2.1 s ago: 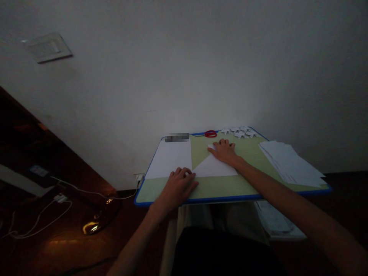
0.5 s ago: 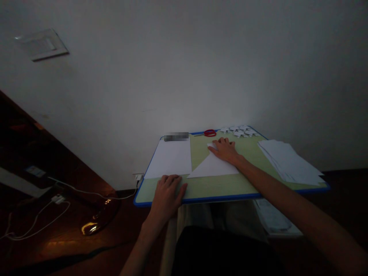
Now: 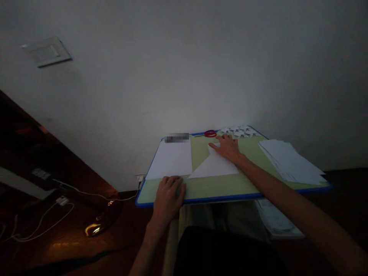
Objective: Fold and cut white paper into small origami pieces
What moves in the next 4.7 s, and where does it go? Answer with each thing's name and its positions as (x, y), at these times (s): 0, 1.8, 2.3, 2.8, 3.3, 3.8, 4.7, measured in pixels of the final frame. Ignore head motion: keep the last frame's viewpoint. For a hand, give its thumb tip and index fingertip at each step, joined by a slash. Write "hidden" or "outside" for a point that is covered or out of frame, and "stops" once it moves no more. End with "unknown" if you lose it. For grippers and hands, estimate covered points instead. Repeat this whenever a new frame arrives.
folded white paper sheet: (217, 164) (217, 164) (219, 167) (222, 169) (223, 170) (223, 170) (220, 164)
left hand: (183, 184)/(184, 180) (207, 151)/(205, 146) (208, 154)/(206, 148) (209, 155)/(207, 149) (209, 156)/(207, 148) (209, 153)/(207, 147) (208, 147)/(205, 144)

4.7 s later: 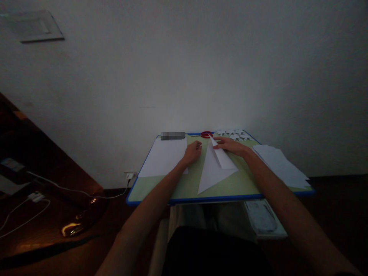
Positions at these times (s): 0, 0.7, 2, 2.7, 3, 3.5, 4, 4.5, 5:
folded white paper sheet: (216, 165) (220, 160) (216, 167) (216, 169) (216, 171) (217, 173) (221, 173) (216, 165) (203, 156)
right hand: (212, 145)/(210, 142) (217, 138)/(215, 139) (210, 147)/(209, 144) (210, 148)/(209, 146) unknown

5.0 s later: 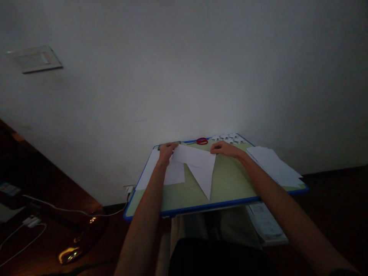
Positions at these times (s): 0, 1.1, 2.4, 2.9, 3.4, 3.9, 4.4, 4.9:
folded white paper sheet: (199, 163) (220, 200) (219, 213) (218, 213) (228, 210) (255, 194) (235, 220) (239, 224)
right hand: (207, 150)/(206, 148) (226, 181)/(226, 186) (218, 185)/(218, 184) (217, 186)/(218, 187) (234, 182)/(235, 188) (292, 170)/(294, 174) (237, 190)/(240, 194) (240, 188)/(242, 193)

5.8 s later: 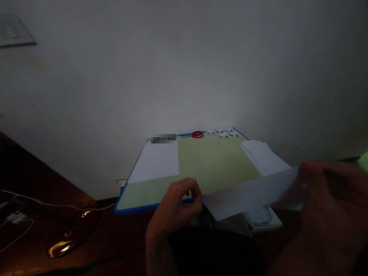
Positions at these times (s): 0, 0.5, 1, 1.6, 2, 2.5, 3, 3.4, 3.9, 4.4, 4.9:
folded white paper sheet: (253, 195) (234, 185) (203, 194) (204, 204) (202, 205) (199, 208) (193, 200) (187, 196) (215, 202) (210, 203) (211, 205)
left hand: (197, 199)/(198, 204) (181, 182)/(181, 187) (180, 175)/(180, 179) (194, 180)/(195, 184) (194, 180)/(193, 187) (184, 178)/(184, 183) (153, 171)/(151, 174) (160, 175)/(158, 179) (197, 182)/(197, 186) (198, 186)/(200, 191) (203, 183)/(204, 190)
right hand: (296, 163)/(307, 169) (274, 162)/(278, 163) (237, 174)/(234, 168) (201, 182)/(202, 184) (200, 182)/(202, 186) (206, 192)/(208, 196) (228, 193)/(229, 197) (231, 172)/(231, 173) (209, 184)/(211, 189) (205, 185)/(205, 188) (206, 188)/(204, 187)

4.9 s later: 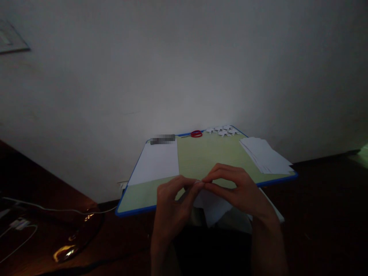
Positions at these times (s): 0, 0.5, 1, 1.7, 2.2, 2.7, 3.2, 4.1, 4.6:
folded white paper sheet: (210, 205) (206, 201) (201, 203) (199, 206) (204, 186) (219, 217) (223, 209) (248, 192) (271, 191)
left hand: (202, 183)/(203, 189) (197, 179)/(198, 184) (189, 181)/(191, 184) (163, 180)/(159, 184) (170, 181)/(169, 185) (208, 198)/(213, 197) (210, 192)/(213, 197) (215, 198)/(220, 204) (204, 197)/(208, 201)
right hand: (204, 187)/(203, 186) (205, 185)/(199, 181) (203, 186)/(198, 172) (222, 189)/(222, 188) (234, 166)/(229, 161) (225, 192)/(217, 177) (219, 192)/(213, 182) (261, 167)/(267, 168) unknown

